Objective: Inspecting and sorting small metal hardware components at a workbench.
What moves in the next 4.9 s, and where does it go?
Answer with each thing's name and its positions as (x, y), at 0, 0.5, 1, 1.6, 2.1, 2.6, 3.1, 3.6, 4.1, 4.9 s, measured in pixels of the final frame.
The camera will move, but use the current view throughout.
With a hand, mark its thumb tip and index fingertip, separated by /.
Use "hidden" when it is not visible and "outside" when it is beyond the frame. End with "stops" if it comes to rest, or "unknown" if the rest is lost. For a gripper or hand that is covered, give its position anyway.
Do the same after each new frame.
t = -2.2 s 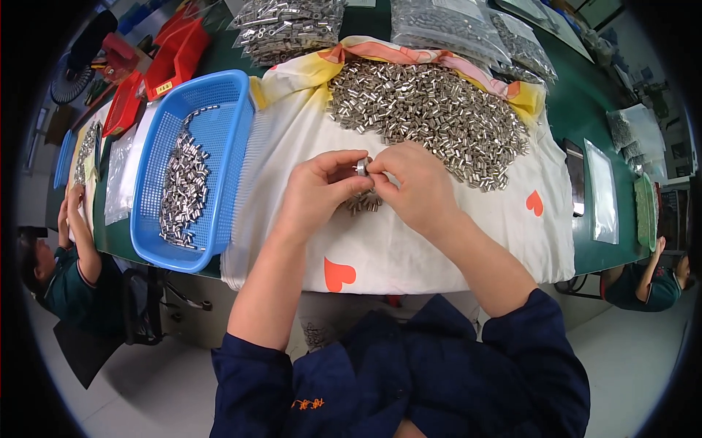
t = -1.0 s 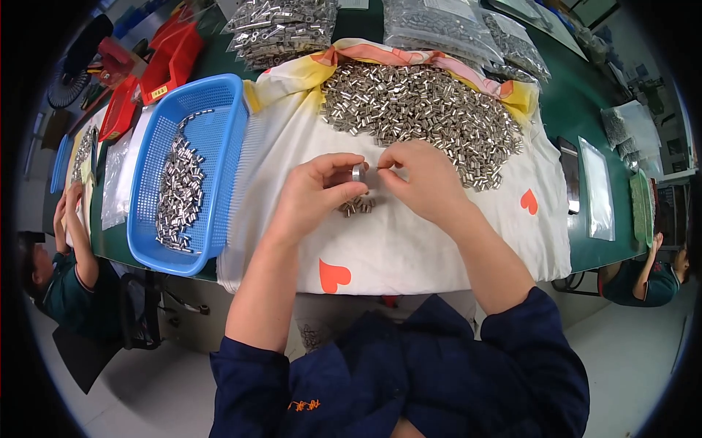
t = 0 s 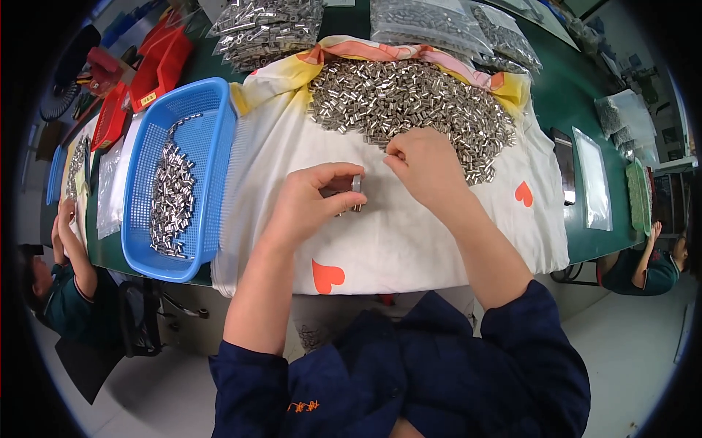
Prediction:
round steel ring gauge: (356, 184) (346, 172) (350, 174) (368, 197) (352, 177) (353, 170) (351, 169) (368, 198) (351, 173) (360, 192)
small metal sleeve: hidden hidden hidden hidden (382, 149) (366, 165) (356, 170) hidden hidden hidden
left hand: (359, 199)/(359, 173) (350, 186)/(349, 159) (352, 188)/(349, 163) (368, 210)/(370, 184) (358, 190)/(355, 166) (355, 187)/(353, 162) (353, 182)/(352, 158) (364, 212)/(368, 186) (355, 187)/(353, 161) (359, 206)/(361, 179)
right hand: (392, 156)/(395, 154) (371, 174)/(368, 171) (363, 181)/(364, 177) (390, 150)/(389, 147) (391, 151)/(390, 148) (374, 164)/(372, 160) (362, 175)/(366, 167) (389, 149)/(392, 146) (370, 179)/(369, 172) (404, 156)/(404, 150)

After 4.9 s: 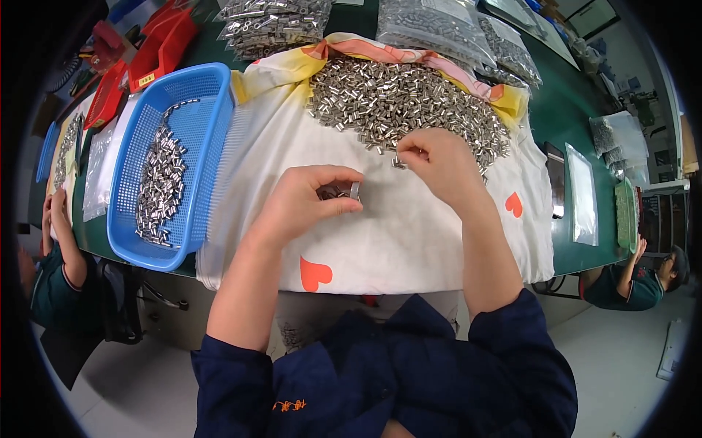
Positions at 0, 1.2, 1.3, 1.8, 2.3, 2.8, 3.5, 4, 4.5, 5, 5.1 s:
round steel ring gauge: (354, 191) (346, 171) (350, 172) (349, 168) (342, 168) (326, 167) (327, 167) (328, 166) (374, 165) (485, 182) (487, 182)
left hand: (353, 205)/(356, 177) (350, 184)/(349, 158) (351, 186)/(350, 160) (349, 183)/(350, 155) (345, 184)/(346, 158) (324, 179)/(325, 148) (322, 180)/(321, 148) (315, 166)/(322, 139) (359, 173)/(362, 151) (479, 185)/(486, 170) (478, 183)/(485, 170)
right hand: (401, 158)/(402, 151) (366, 175)/(359, 164) (365, 174)/(361, 160) (367, 173)/(369, 160) (365, 172)/(367, 164) (353, 182)/(356, 167) (347, 185)/(348, 170) (342, 179)/(340, 160) (386, 177)/(375, 162) (496, 192)/(481, 186) (497, 194)/(481, 192)

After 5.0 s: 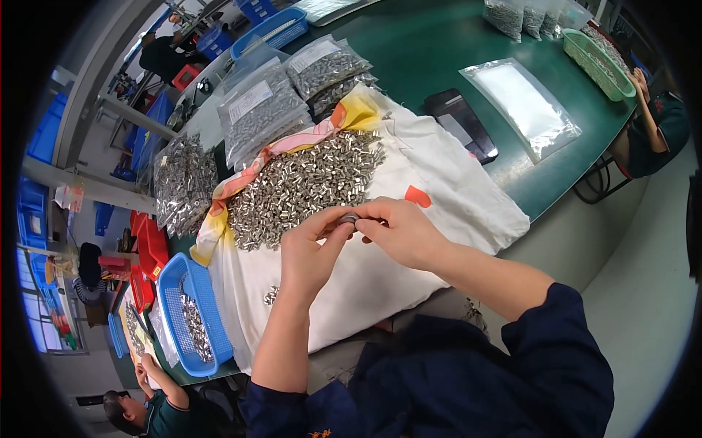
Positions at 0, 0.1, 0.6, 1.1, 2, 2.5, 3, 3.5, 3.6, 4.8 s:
round steel ring gauge: (349, 220) (354, 217) (342, 281) (327, 305) (293, 279) (247, 257) (250, 262) (243, 248) (243, 247) (252, 244)
left hand: (345, 228)/(346, 209) (346, 225)/(349, 207) (334, 283)/(337, 266) (318, 310)/(322, 291) (300, 286)/(302, 266) (250, 261)/(241, 249) (256, 265)/(247, 249) (245, 253)/(242, 239) (246, 253)/(243, 238) (255, 250)/(252, 236)
right hand: (359, 223)/(350, 225) (365, 222)/(357, 227) (344, 278)/(339, 276) (327, 305)/(323, 299) (376, 202)/(371, 198) (399, 106)/(402, 103) (397, 97)/(397, 92) (298, 310)/(276, 292) (299, 313)/(277, 294) (299, 247)/(292, 242)

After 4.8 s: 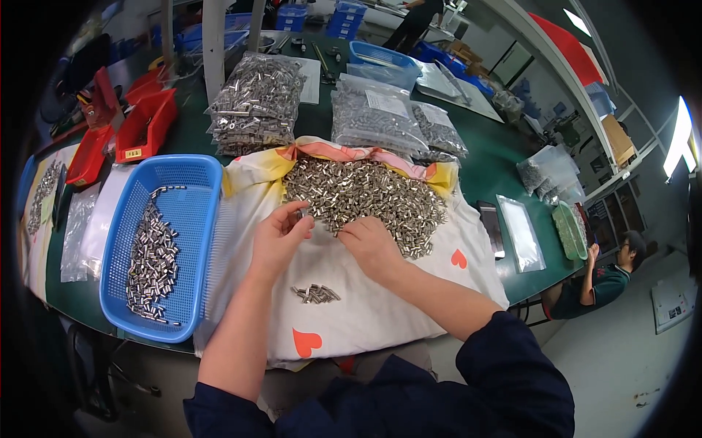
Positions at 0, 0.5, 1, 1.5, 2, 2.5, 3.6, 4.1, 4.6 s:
round steel ring gauge: (305, 212) (306, 215) (299, 214) (295, 213) (324, 235) (348, 282) (322, 247) (320, 250) (318, 253)
left hand: (307, 220)/(307, 205) (312, 224)/(309, 208) (302, 221)/(300, 205) (300, 220)/(299, 205) (322, 244)/(322, 226) (350, 294)/(356, 276) (322, 262)/(327, 236) unknown
right hand: (349, 245)/(345, 237) (350, 247)/(345, 242) (353, 239)/(353, 236) (456, 191)/(454, 196) (414, 189)/(412, 190) (340, 240)/(338, 236) (333, 248)/(332, 243) (333, 251)/(332, 245) (333, 257)/(331, 252)

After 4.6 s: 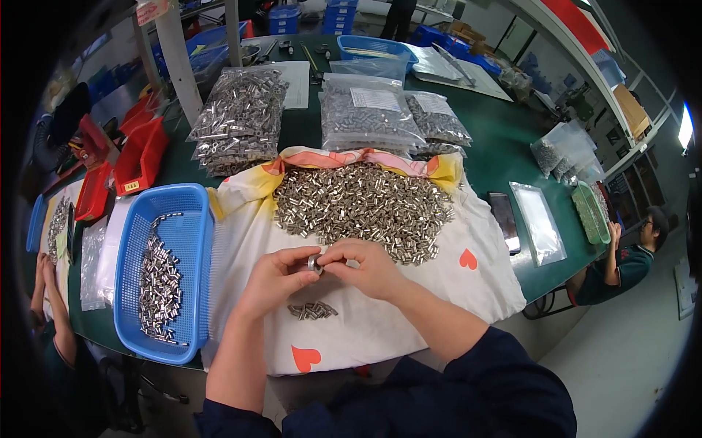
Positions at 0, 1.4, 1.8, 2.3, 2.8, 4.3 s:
left hand: (315, 274)/(318, 248) (320, 269)/(324, 244) (320, 266)/(323, 242) (320, 272)/(322, 249) (319, 287)/(325, 266) (324, 278)/(326, 257)
right hand: (329, 268)/(326, 263) (350, 244)/(347, 242) (331, 261)/(327, 254) (328, 266)/(327, 259) (351, 234)/(351, 227) (332, 268)/(331, 261)

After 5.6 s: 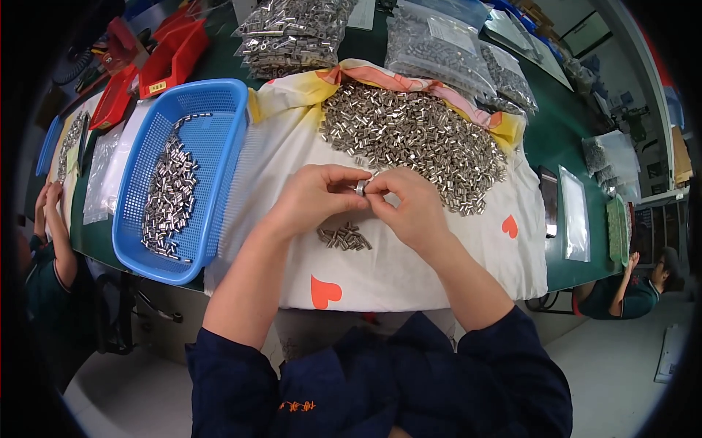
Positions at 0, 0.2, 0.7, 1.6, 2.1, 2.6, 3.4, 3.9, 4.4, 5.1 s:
round steel ring gauge: (361, 187) (360, 194) (359, 201) (357, 196) (361, 200) (363, 195) (361, 188) (358, 205) (361, 185) (359, 189)
small metal sleeve: hidden hidden hidden hidden hidden hidden hidden (397, 178) (372, 187) hidden
left hand: (362, 204)/(365, 178) (361, 211)/(367, 186) (357, 216)/(366, 193) (360, 212)/(365, 190) (362, 216)/(368, 195) (363, 210)/(371, 186) (364, 202)/(367, 178) (353, 221)/(364, 196) (360, 198)/(363, 174) (364, 207)/(367, 182)
right hand: (373, 196)/(373, 189) (373, 200)/(372, 191) (382, 182)/(378, 177) (375, 198)/(375, 189) (400, 187)/(401, 186) (384, 195)/(382, 189) (373, 197)/(375, 193) (404, 178)/(405, 172) (382, 190)/(381, 185) (376, 198)/(377, 193)

